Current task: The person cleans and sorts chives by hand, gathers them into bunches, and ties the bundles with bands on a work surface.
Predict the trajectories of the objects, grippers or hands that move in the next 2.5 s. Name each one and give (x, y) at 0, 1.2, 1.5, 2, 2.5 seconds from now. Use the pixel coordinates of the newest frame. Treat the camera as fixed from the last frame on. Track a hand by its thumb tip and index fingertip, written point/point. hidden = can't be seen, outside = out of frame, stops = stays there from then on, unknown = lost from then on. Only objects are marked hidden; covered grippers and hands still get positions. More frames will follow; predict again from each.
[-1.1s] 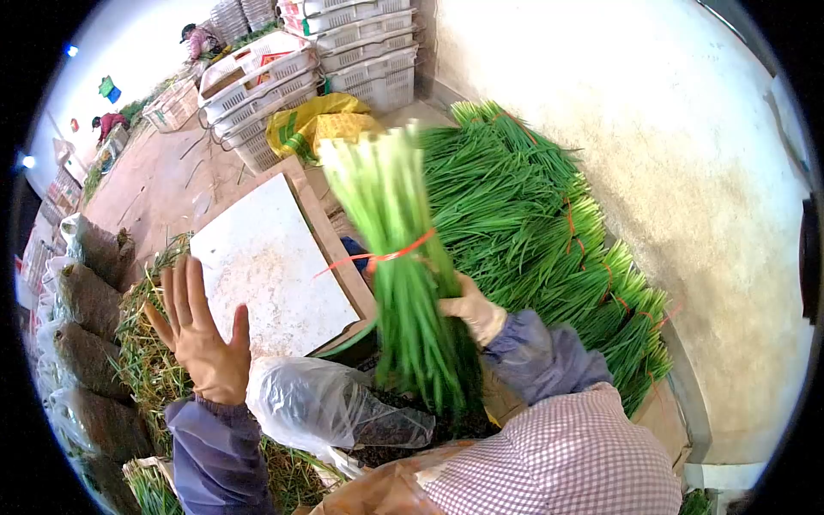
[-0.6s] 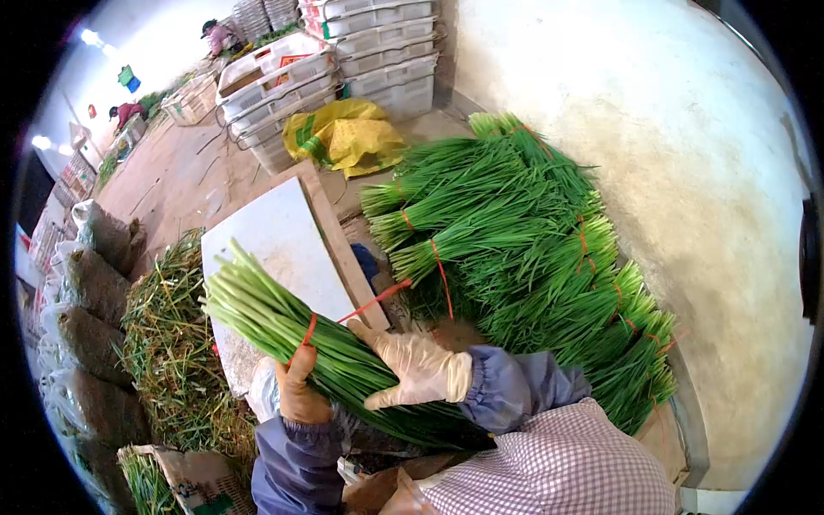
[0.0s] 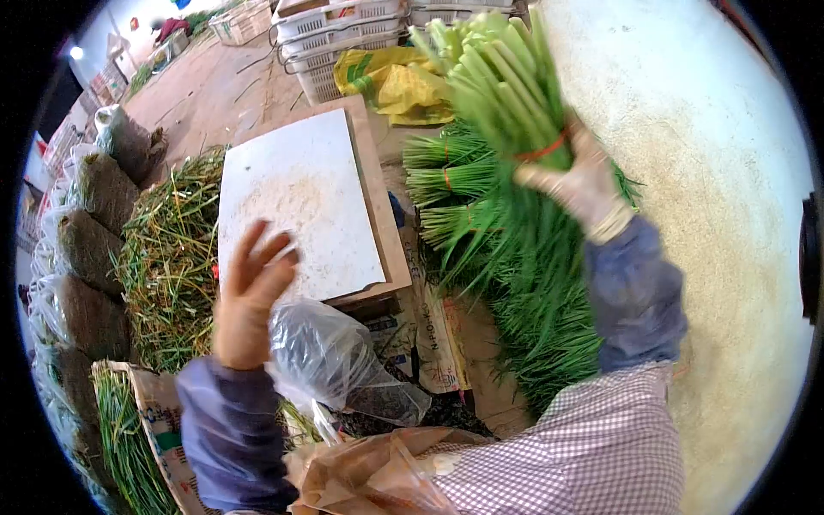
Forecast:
chive bundle tied with a red band: (530, 167) (496, 226) (499, 221) hidden hidden
left hand: (284, 264)/(265, 222) (247, 408)/(248, 405) (239, 452)/(238, 446) outside outside
right hand: (517, 175)/(535, 97) (489, 276)/(472, 253) (533, 215)/(538, 199) (238, 248)/(237, 242) (236, 340)/(233, 331)

